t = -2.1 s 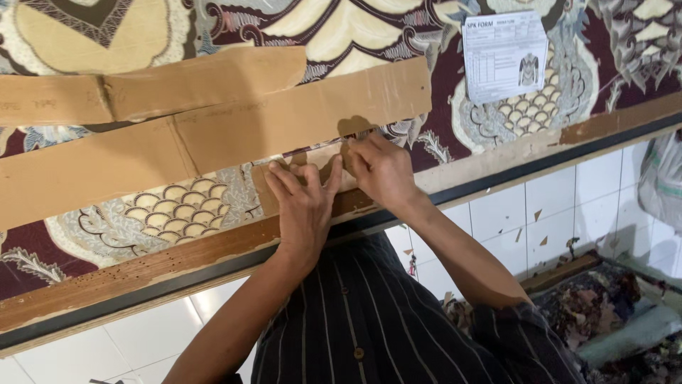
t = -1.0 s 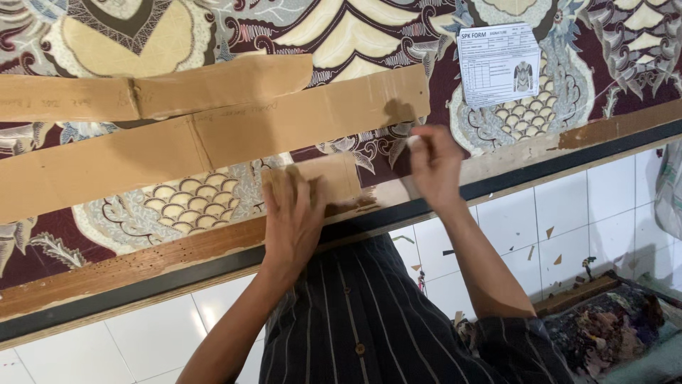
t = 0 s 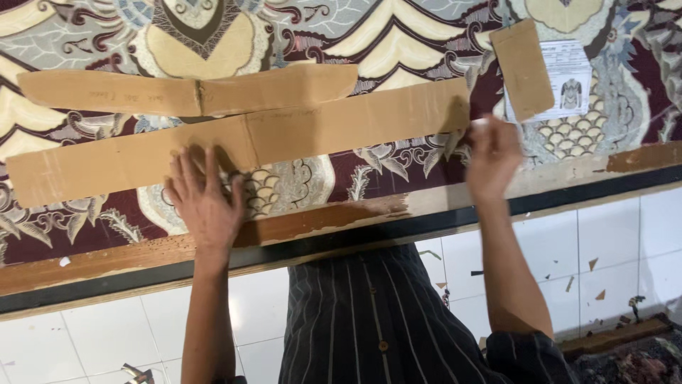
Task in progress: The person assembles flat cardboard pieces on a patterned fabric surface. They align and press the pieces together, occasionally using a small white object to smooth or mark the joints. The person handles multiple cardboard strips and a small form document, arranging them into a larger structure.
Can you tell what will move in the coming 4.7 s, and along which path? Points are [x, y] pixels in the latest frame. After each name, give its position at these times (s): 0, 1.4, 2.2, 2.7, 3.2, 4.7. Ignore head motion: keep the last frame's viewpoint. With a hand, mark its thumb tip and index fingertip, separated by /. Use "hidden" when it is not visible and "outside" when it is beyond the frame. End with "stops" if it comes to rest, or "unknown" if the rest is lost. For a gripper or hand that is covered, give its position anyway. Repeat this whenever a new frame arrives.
long straight cardboard strip: [249, 141] [249, 153] [256, 163] [261, 159] [255, 152] [241, 116]
curved cardboard strip with rounded ends: [198, 97] [211, 107] outside [529, 4] stops
left hand: [238, 175]/[209, 150] [277, 187]/[270, 152] [281, 185]/[281, 157] [277, 185]/[280, 155] [232, 180]/[248, 153] [211, 119]/[215, 85]
right hand: [487, 130]/[491, 121] [387, 103]/[388, 87] [618, 103]/[616, 107] [367, 178]/[372, 149] [360, 165]/[359, 142] [351, 94]/[353, 73]

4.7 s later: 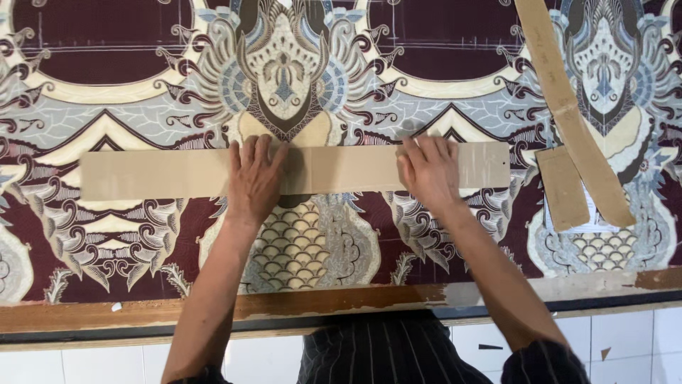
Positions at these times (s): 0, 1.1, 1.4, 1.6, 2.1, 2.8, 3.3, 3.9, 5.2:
long straight cardboard strip: [298, 171] [312, 168] [281, 181] stops
curved cardboard strip with rounded ends: [565, 110] [606, 66] [433, 113] [317, 149] [283, 109] [289, 119] [283, 117] [172, 103] [269, 133]
small white chalk: hidden hidden hidden hidden hidden hidden hidden [350, 134] [433, 125]
left hand: [272, 171]/[282, 143] [331, 182]/[295, 153] [359, 205]/[356, 169] [235, 157]/[260, 111] [155, 97]/[108, 92] [273, 151]/[254, 120] [284, 134]/[278, 103] outside [125, 150]/[114, 148]
right hand: [399, 162]/[404, 144] [656, 121]/[663, 119] [505, 150]/[495, 141] [402, 161]/[400, 156] [333, 103]/[333, 101] [367, 147]/[368, 130] [378, 148]/[374, 135] [349, 144]/[343, 127] [410, 124]/[420, 131]

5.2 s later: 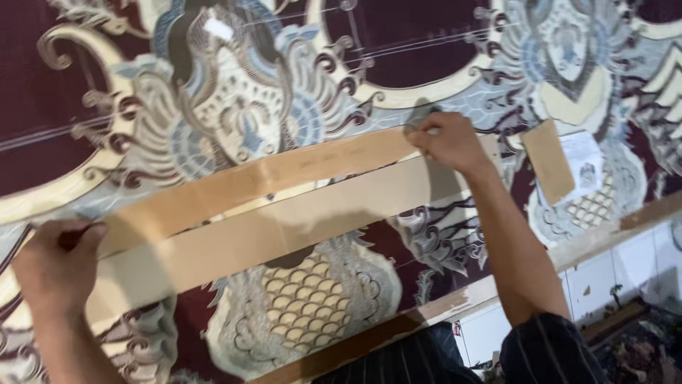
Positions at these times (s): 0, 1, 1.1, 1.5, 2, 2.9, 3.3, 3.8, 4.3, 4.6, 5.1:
long straight cardboard strip: [286, 227] [286, 227] [286, 227] [286, 227] [286, 227] [286, 227] [286, 227] [286, 227] [286, 227] [286, 227] [283, 214]
curved cardboard strip with rounded ends: [266, 176] [277, 176] [278, 175] [279, 175] [294, 173] [279, 175] [276, 171] [269, 168] [273, 168] [280, 167] [253, 165]
small white chalk: [432, 131] [444, 131] [445, 131] [450, 130] [458, 138] [466, 120] [441, 132] [439, 133] hidden hidden hidden
left hand: [99, 233]/[84, 234] [111, 222]/[106, 217] [117, 221]/[112, 216] [119, 226]/[110, 221] [127, 223]/[121, 225] [116, 228]/[106, 232] [111, 221]/[101, 219] [69, 205]/[65, 203] [88, 210]/[88, 209] [100, 217]/[95, 213] [255, 254]/[240, 237]
right hand: [410, 135]/[418, 138] [428, 138]/[439, 137] [433, 140]/[443, 136] [428, 139]/[436, 138] [439, 145]/[446, 143] [443, 130]/[449, 134] [424, 140]/[427, 138] [418, 140]/[429, 140] [419, 137]/[427, 134] [424, 134]/[432, 131] [481, 148]/[482, 137]

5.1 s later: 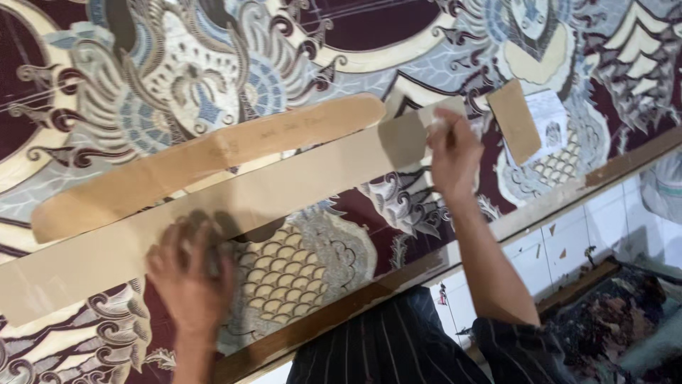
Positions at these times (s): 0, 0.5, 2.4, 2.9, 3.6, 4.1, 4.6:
long straight cardboard strip: [240, 204] [257, 206] [229, 186] stops
left hand: [217, 247]/[200, 230] [257, 245]/[236, 221] unknown
right hand: [437, 124]/[437, 114] [433, 166]/[431, 161] outside outside outside outside outside

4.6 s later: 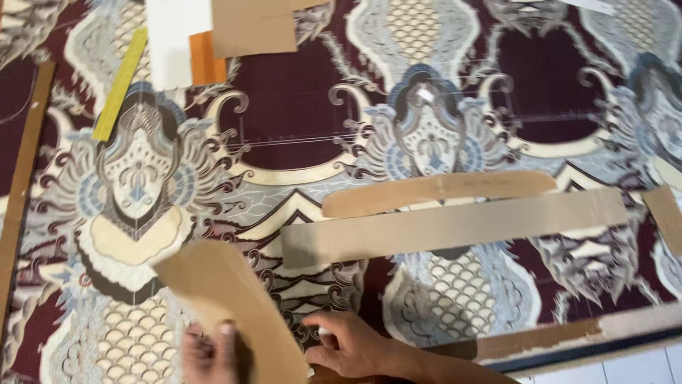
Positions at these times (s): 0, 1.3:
wide cardboard piece with clipped corners: [237, 315] outside
left hand: [227, 325]/[215, 324] outside
right hand: [313, 352]/[308, 326] [561, 354]/[561, 351]

